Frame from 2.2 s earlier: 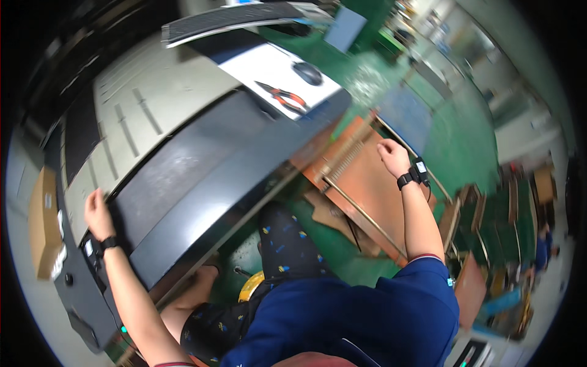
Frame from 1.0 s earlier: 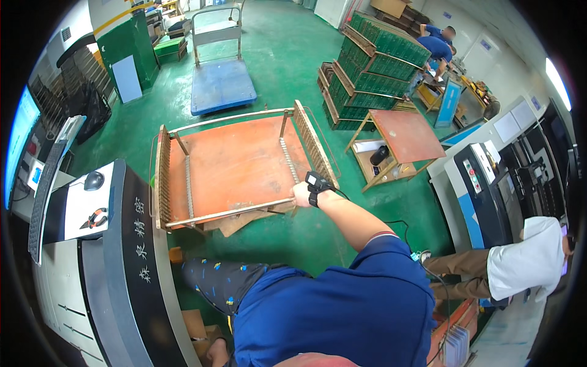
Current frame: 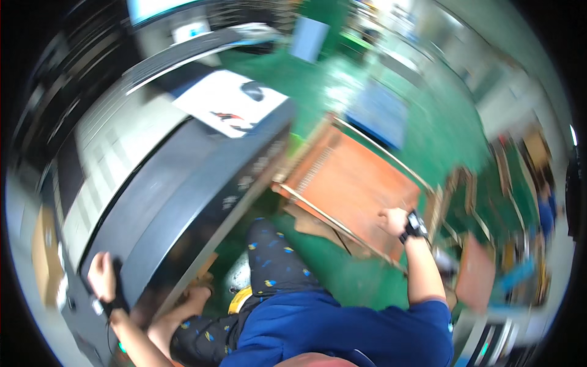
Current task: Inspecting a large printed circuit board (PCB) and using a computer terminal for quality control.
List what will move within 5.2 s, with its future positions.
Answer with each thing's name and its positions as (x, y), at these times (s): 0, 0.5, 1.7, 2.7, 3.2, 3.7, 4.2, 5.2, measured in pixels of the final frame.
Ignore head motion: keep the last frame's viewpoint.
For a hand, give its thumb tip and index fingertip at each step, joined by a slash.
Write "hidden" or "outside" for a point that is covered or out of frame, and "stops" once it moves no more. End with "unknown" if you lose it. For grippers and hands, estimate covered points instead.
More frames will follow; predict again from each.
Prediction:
left hand: (104, 257)/(104, 257) (127, 296)/(117, 291) (134, 201)/(119, 181) (143, 222)/(129, 196) (142, 219)/(129, 193) (139, 214)/(130, 192) (129, 205)/(129, 190) (134, 218)/(130, 198)
right hand: (377, 225)/(380, 216) (139, 236)/(133, 231) (127, 223)/(129, 223) (134, 241)/(136, 242) (135, 241)/(137, 242) (136, 241)/(137, 242) (131, 251)/(130, 250) (133, 251)/(126, 252)

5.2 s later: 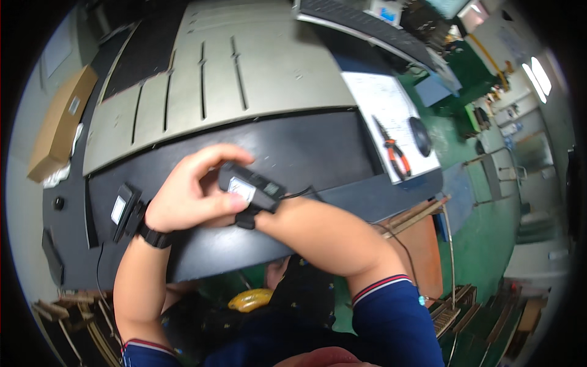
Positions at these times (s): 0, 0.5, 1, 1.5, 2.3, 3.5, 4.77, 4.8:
left hand: (243, 201)/(246, 159) (251, 209)/(247, 164) (265, 203)/(259, 149) (224, 136)/(220, 115) (213, 129)/(206, 108) (209, 134)/(206, 129) outside outside
right hand: (192, 211)/(180, 202) (195, 204)/(182, 191) (198, 195)/(183, 177) (225, 166)/(219, 158) (412, 133)/(417, 119) unknown

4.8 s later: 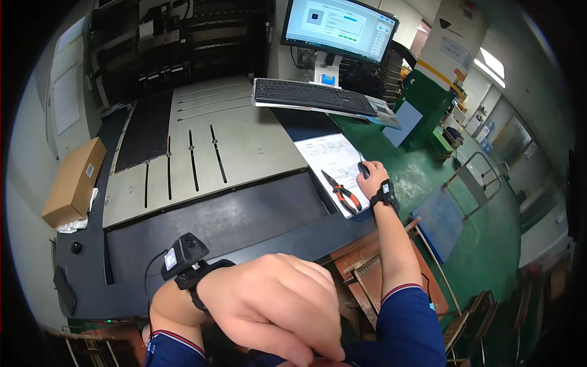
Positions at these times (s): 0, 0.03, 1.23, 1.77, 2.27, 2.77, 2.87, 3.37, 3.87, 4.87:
left hand: outside/(339, 351) outside/(335, 351) (277, 366)/(310, 356) outside/(288, 356) outside/(300, 356) outside/(303, 358) outside/(301, 358) (266, 364)/(297, 354) (265, 361)/(295, 350) (260, 363)/(291, 352)

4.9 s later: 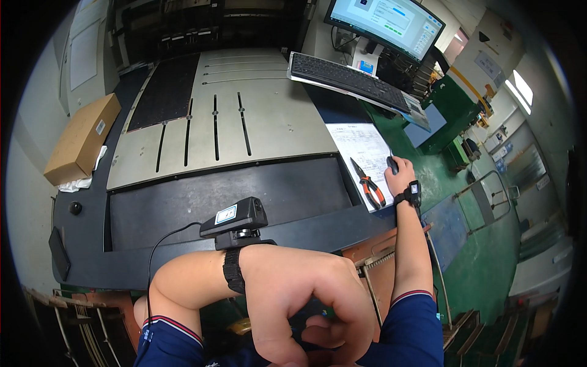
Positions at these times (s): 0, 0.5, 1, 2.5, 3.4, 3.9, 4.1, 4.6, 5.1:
left hand: outside/(327, 362) outside/(321, 363) outside/(320, 364) outside/(330, 361) outside/(329, 362) outside/(329, 362) outside/(333, 363) outside/(339, 363) (350, 321)/(326, 292)

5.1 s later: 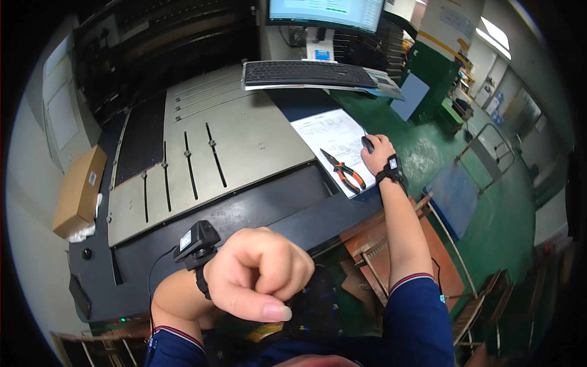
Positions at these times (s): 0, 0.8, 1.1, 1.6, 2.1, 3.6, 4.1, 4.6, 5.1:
left hand: (284, 320)/(254, 291) (347, 277)/(328, 272) (335, 262)/(330, 260) (332, 266)/(328, 261) (336, 262)/(329, 259) (326, 260)/(321, 259) (332, 261)/(333, 260) (331, 267)/(338, 266) (329, 267)/(332, 265)

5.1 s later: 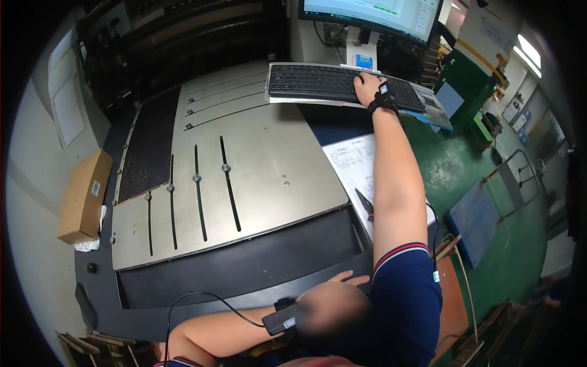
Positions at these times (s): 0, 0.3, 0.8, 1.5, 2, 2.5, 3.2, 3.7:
right hand: (357, 78)/(361, 76) (356, 79)/(360, 77) (405, 95)/(408, 93) (411, 102)/(415, 100) (362, 79)/(367, 70) (356, 76)/(362, 73) (407, 103)/(415, 98) (412, 104)/(420, 96)

